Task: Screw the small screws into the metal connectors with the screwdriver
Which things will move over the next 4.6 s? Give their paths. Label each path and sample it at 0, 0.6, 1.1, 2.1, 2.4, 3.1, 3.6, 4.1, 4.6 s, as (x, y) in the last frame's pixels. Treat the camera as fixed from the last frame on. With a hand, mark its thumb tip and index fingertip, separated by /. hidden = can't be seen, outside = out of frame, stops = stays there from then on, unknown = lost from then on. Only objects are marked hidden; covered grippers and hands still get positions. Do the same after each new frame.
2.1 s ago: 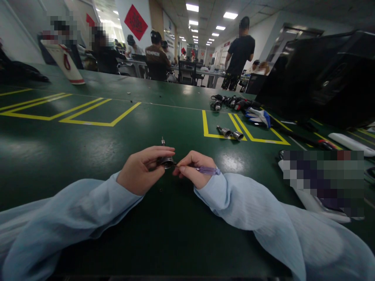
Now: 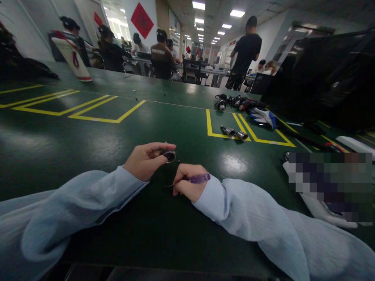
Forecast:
purple-handled screwdriver: (191, 180) (200, 182) (192, 179) (188, 181) (189, 181) (205, 161) (202, 159) (209, 168) (195, 177)
right hand: (178, 184)/(177, 188) (187, 175)/(181, 180) (181, 169)/(176, 172) (179, 170)/(174, 171) (179, 172)/(174, 172) (191, 162)/(191, 163) (191, 162)/(190, 164) (192, 167)/(192, 170) (183, 170)/(178, 172)

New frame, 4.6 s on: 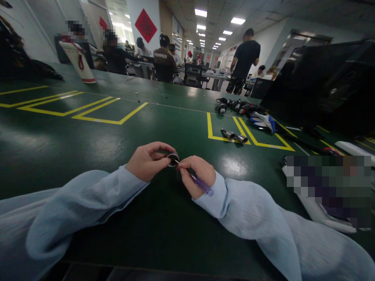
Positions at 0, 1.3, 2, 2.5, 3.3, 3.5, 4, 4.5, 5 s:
purple-handled screwdriver: (196, 178) (189, 182) (237, 134) (217, 140) (198, 182) (199, 179) (217, 151) (223, 142) (215, 160)
metal connector: (172, 159) (171, 161) (170, 128) stops
metal connector: (228, 134) (228, 134) (228, 133) (210, 139) (187, 180) (184, 175) (181, 164) (177, 160) (173, 155)
metal connector: (241, 139) (241, 139) hidden hidden hidden (196, 173) (221, 147) (229, 137) (236, 138)
left hand: (175, 160)/(175, 151) (173, 161)/(174, 156) (170, 129)/(173, 126) (188, 150)/(194, 138) (182, 183)/(192, 174) (180, 178)/(191, 167) (179, 171)/(186, 159) (175, 171)/(187, 175) (182, 175)/(181, 178)
right hand: (184, 171)/(179, 173) (180, 175)/(175, 175) (227, 132)/(233, 129) (214, 144)/(214, 138) (192, 187)/(185, 170) (197, 180)/(190, 165) (217, 151)/(214, 145) (222, 141)/(223, 138) (205, 153)/(199, 157)

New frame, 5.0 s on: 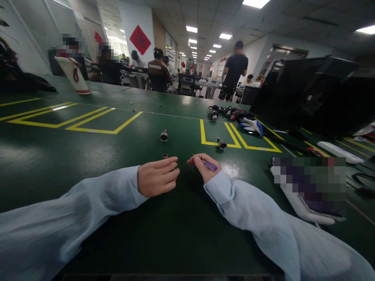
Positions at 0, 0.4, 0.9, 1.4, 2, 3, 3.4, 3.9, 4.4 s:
purple-handled screwdriver: (205, 163) (209, 163) (205, 170) (203, 173) (199, 174) (192, 180) (190, 180) (196, 173) (193, 180)
metal connector: (166, 160) (166, 163) (167, 168) (166, 159) (161, 158) (170, 163) stops
left hand: (176, 178)/(176, 182) (166, 171)/(173, 175) (163, 169)/(174, 169) (165, 166)/(172, 170) (165, 164)/(167, 152) (173, 167)/(174, 156) (172, 166)/(174, 156) (171, 166)/(172, 155) (172, 164)/(171, 154)
right hand: (195, 158)/(191, 161) (196, 157)/(191, 165) (193, 169)/(187, 170) (191, 175)/(189, 175) (188, 178)/(184, 181) (182, 177)/(175, 177) (181, 177)/(175, 176) (181, 170)/(176, 171) (182, 175)/(175, 175)

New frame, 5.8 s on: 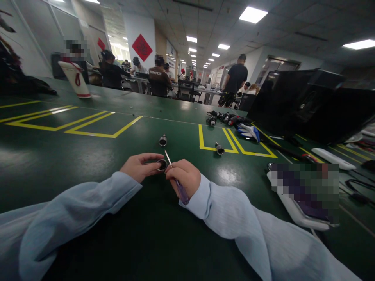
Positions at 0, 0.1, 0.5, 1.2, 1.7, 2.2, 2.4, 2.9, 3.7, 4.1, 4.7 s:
purple-handled screwdriver: (178, 182) (177, 180) (173, 182) (185, 191) (183, 192) (191, 188) (202, 177) (204, 182) (201, 182) (203, 175) (203, 176)
metal connector: (163, 140) (163, 140) (163, 140) (163, 140) (163, 140) (162, 139) (163, 146) (175, 173) stops
metal connector: (162, 165) (164, 168) (163, 169) (135, 143) (135, 133) (139, 133) stops
left hand: (164, 167)/(163, 158) (166, 170)/(167, 161) (167, 173)/(170, 163) (143, 148)/(143, 143) (140, 134)/(139, 129) (169, 146)/(170, 135) (170, 154)/(167, 148) (181, 175)/(177, 175) stops
right hand: (170, 177)/(166, 181) (170, 174)/(166, 178) (167, 174)/(163, 178) (178, 186)/(173, 189) (179, 190)/(173, 192) (185, 187)/(177, 187) (191, 174)/(184, 177) (194, 180)/(192, 182) (190, 179)/(189, 181) (193, 175)/(193, 176) (192, 176)/(192, 177)

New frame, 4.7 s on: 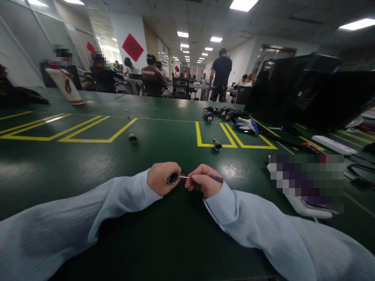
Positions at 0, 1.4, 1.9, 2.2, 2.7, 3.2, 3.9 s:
purple-handled screwdriver: (203, 178) (200, 175) (199, 185) (200, 176) (202, 178) (199, 175) (202, 176)
right hand: (191, 178)/(191, 180) (193, 176)/(192, 177) (188, 183)/(187, 187) (191, 177)/(191, 178) (190, 177)/(189, 180) (191, 174)/(189, 176) (192, 173)/(192, 177)

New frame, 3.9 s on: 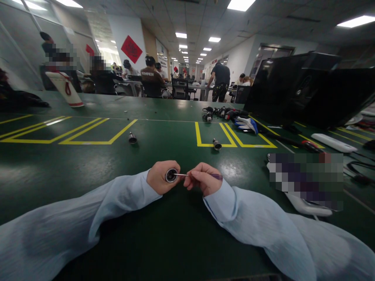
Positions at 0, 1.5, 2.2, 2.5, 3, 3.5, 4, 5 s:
purple-handled screwdriver: (202, 176) (198, 181) (195, 185) (197, 185) (197, 184) (202, 171) (200, 171) (199, 170)
metal connector: (171, 175) (169, 174) (166, 174) (167, 175) (168, 178) (168, 165) (177, 153) (188, 137)
left hand: (181, 176)/(176, 178) (182, 176)/(175, 178) (180, 175)/(173, 180) (180, 176)/(174, 179) (182, 183)/(174, 183) (177, 165)/(175, 168) (166, 143)/(165, 143) (192, 142)/(191, 137)
right hand: (191, 173)/(191, 177) (187, 178)/(187, 182) (185, 183)/(182, 186) (186, 182)/(183, 185) (187, 181)/(186, 185) (199, 167)/(198, 170) (196, 167)/(196, 170) (196, 165)/(194, 168)

